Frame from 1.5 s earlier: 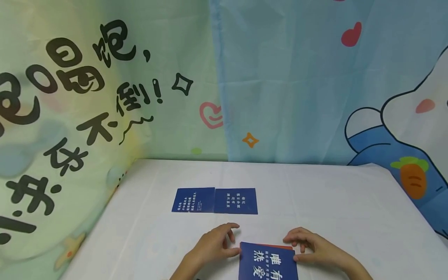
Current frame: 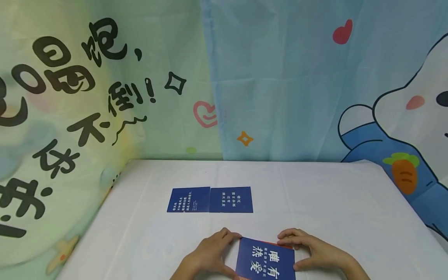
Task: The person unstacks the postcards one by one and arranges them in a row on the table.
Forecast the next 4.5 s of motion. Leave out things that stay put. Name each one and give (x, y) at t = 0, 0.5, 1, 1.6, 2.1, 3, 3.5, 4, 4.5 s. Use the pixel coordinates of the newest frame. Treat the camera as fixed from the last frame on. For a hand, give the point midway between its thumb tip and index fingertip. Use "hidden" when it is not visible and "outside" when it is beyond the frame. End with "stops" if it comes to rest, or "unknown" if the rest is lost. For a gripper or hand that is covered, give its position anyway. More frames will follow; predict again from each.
blue postcard with large white characters: (266, 261) (267, 258) (265, 256) (265, 257) (265, 257) (263, 249) (263, 248) (266, 231) (272, 220)
left hand: (249, 252) (250, 248) (250, 247) (249, 247) (249, 246) (251, 238) (251, 236) (252, 223) (257, 217)
right hand: (291, 250) (293, 251) (292, 247) (293, 248) (295, 246) (296, 240) (297, 238) (300, 221) (304, 208)

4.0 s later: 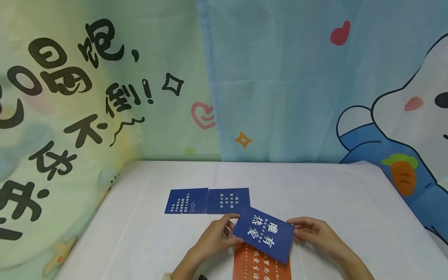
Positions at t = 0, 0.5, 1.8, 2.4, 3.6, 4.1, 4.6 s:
blue postcard with large white characters: (264, 233) (269, 222) (276, 202) stops
left hand: (250, 225) (255, 218) (261, 204) (259, 203) (260, 204) (259, 207) (260, 214)
right hand: (297, 223) (302, 209) (303, 187) (299, 187) (301, 189) (300, 194) (297, 203)

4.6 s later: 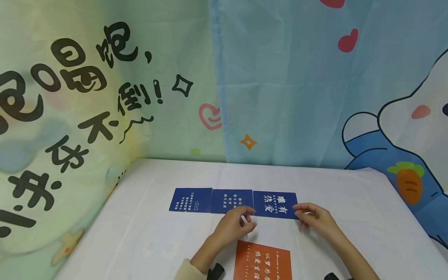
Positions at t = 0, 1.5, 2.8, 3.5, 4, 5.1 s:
orange postcard: (262, 264) (262, 264) (263, 263) (262, 262) (263, 259) (286, 245)
left hand: (263, 216) (249, 260) (248, 258) (247, 255) (248, 248) (271, 240)
right hand: (300, 206) (293, 250) (290, 248) (293, 244) (294, 241) (316, 230)

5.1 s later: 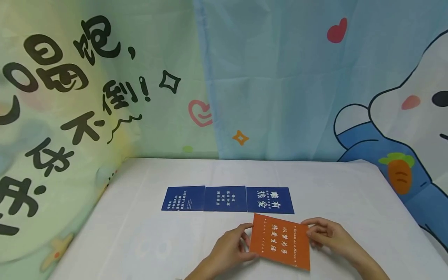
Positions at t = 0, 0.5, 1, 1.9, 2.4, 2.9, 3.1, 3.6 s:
orange postcard: (280, 240) (294, 229) (306, 222) (321, 216) (321, 212) (319, 206) (317, 205) (316, 205)
left hand: (264, 236) (277, 223) (285, 219) (301, 215) (303, 211) (302, 207) stops
right hand: (309, 223) (325, 214) (339, 208) (350, 200) (349, 198) (344, 192) (343, 191) (340, 192)

